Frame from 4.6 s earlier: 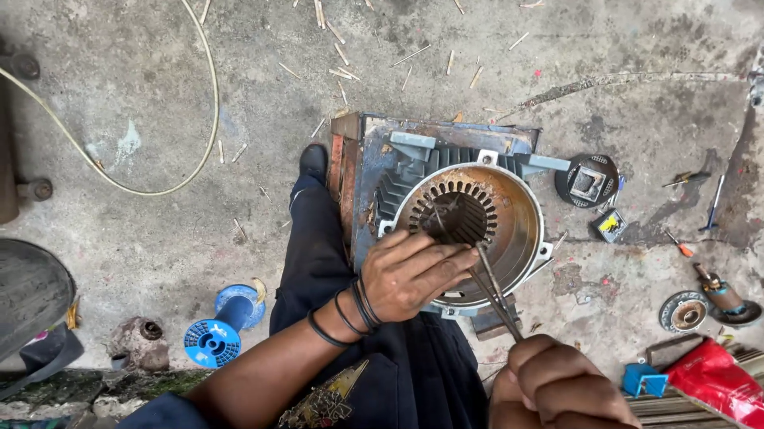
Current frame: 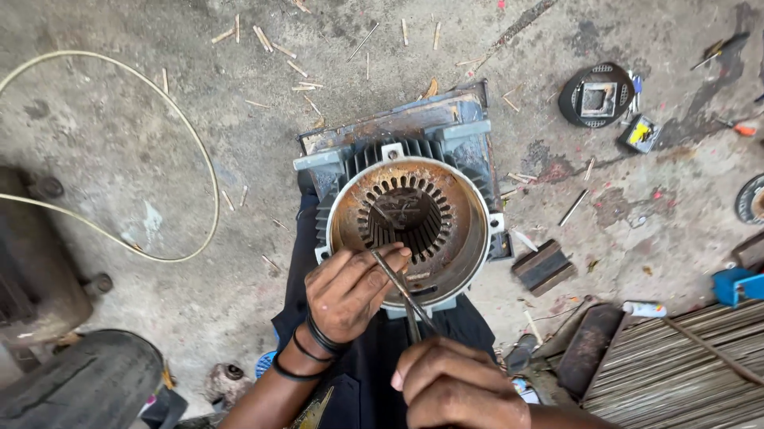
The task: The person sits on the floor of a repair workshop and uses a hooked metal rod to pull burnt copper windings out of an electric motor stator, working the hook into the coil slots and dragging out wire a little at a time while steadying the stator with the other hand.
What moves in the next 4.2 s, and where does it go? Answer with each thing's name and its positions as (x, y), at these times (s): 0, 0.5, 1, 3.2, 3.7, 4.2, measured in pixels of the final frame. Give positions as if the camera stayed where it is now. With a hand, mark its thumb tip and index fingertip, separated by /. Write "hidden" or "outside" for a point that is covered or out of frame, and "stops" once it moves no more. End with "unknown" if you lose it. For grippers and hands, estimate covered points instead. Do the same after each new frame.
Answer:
hooked metal rod: (403, 293) (404, 317) (404, 305) hidden hidden (548, 156)
left hand: (397, 264)/(405, 250) (400, 269)/(402, 262) (404, 269)/(401, 256) (412, 249)/(401, 218) stops
right hand: (404, 410)/(413, 424) outside outside unknown

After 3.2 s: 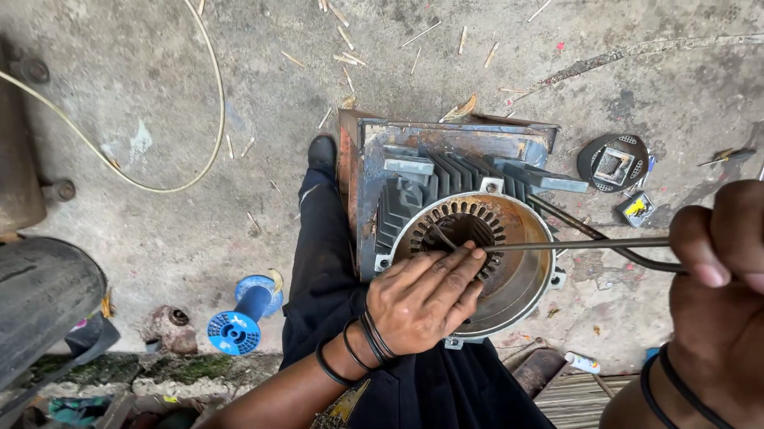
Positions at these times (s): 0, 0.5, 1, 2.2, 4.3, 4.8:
hooked metal rod: hidden hidden (616, 222) (606, 210) (595, 195) (569, 194)
left hand: (475, 279)/(478, 249) (476, 282)/(475, 247) (475, 278)/(477, 244) (475, 278)/(481, 238) (471, 276)/(475, 232) (471, 278)/(472, 234)

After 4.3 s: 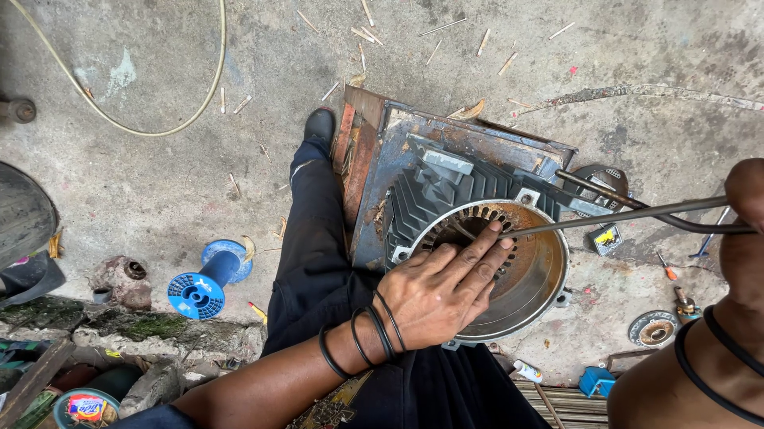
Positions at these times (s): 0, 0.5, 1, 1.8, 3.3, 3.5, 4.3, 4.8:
hooked metal rod: (615, 217) (607, 215) (595, 211) (569, 243) (549, 304) (518, 274) (617, 388) (563, 334)
left hand: (492, 280)/(506, 237) (493, 281)/(503, 239) (493, 281)/(500, 235) (490, 282)/(495, 239) (475, 255)/(465, 185) (475, 254)/(468, 185) (490, 277)/(467, 183) (464, 259)/(470, 185)

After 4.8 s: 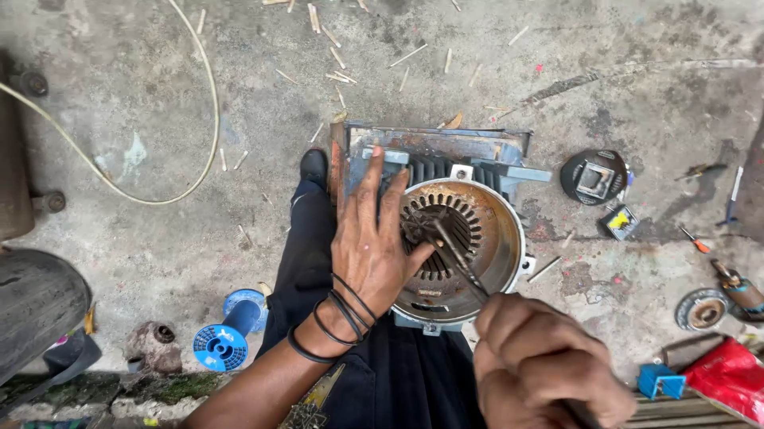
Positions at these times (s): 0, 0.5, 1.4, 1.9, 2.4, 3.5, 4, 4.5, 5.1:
hooked metal rod: (466, 269) (464, 246) (463, 292) (468, 252) (483, 277) (473, 285) (487, 300) (461, 284) (447, 248)
left hand: (427, 249)/(404, 174) (448, 248)/(406, 170) (441, 271)/(444, 239) (440, 256)/(440, 227) (455, 259)/(447, 242) (453, 269)/(444, 252) (442, 279)/(439, 256) (433, 264)/(435, 244) (428, 252)/(430, 226)
right hand: (542, 391)/(527, 390) (539, 303)/(512, 320) (525, 372)/(553, 377) (498, 342)/(516, 359) (535, 376)/(553, 390) (523, 394)/(559, 412) (561, 348)/(563, 345) (514, 403)/(540, 404) (582, 372)/(510, 335)

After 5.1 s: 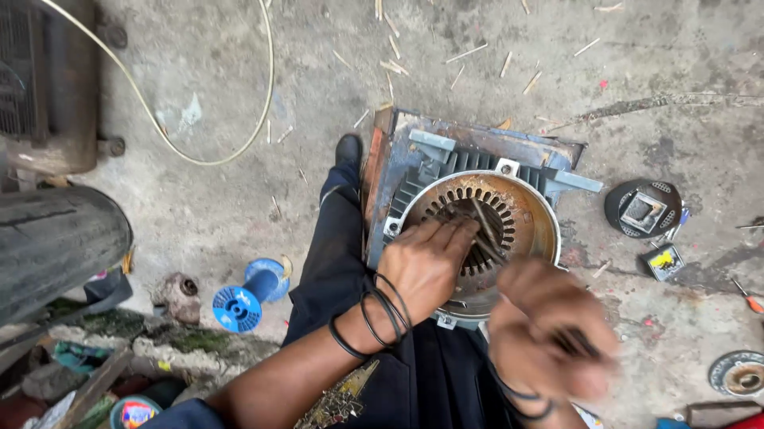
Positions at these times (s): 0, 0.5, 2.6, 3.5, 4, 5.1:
hooked metal rod: (491, 242) (495, 262) (518, 247) (467, 207) (480, 262) (490, 288)
left hand: (464, 248)/(471, 222) (477, 256)/(474, 241) (469, 251)/(471, 215) (467, 246)/(464, 216) (463, 254)/(467, 229) (462, 263)/(462, 243)
right hand: (617, 387)/(541, 340) (574, 376)/(547, 382) (605, 333)/(612, 365) (562, 287)/(514, 297) (508, 356)/(531, 366) (530, 383)/(527, 390)

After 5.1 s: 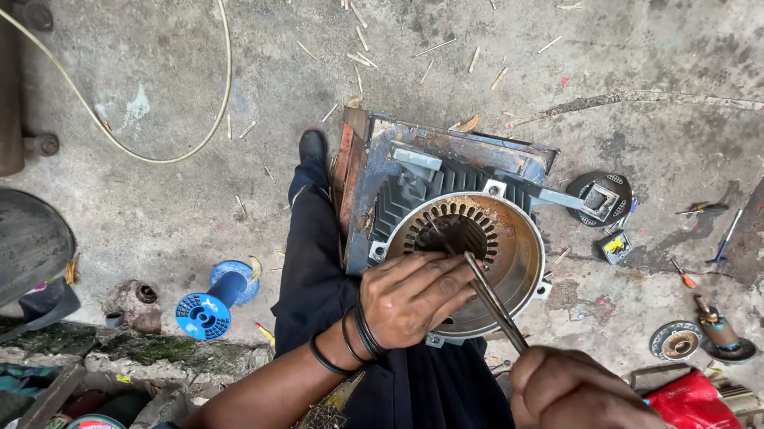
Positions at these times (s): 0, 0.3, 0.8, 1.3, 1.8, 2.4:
hooked metal rod: (495, 304) (485, 265) (476, 247) (519, 307) (505, 270) (532, 299)
left hand: (472, 286)/(472, 267) (470, 274)/(471, 254) (445, 284)/(444, 284) (447, 289)/(443, 287) stops
right hand: (540, 401)/(538, 408) (571, 390)/(540, 376) (569, 351)/(512, 342) outside (634, 396)/(564, 386) outside

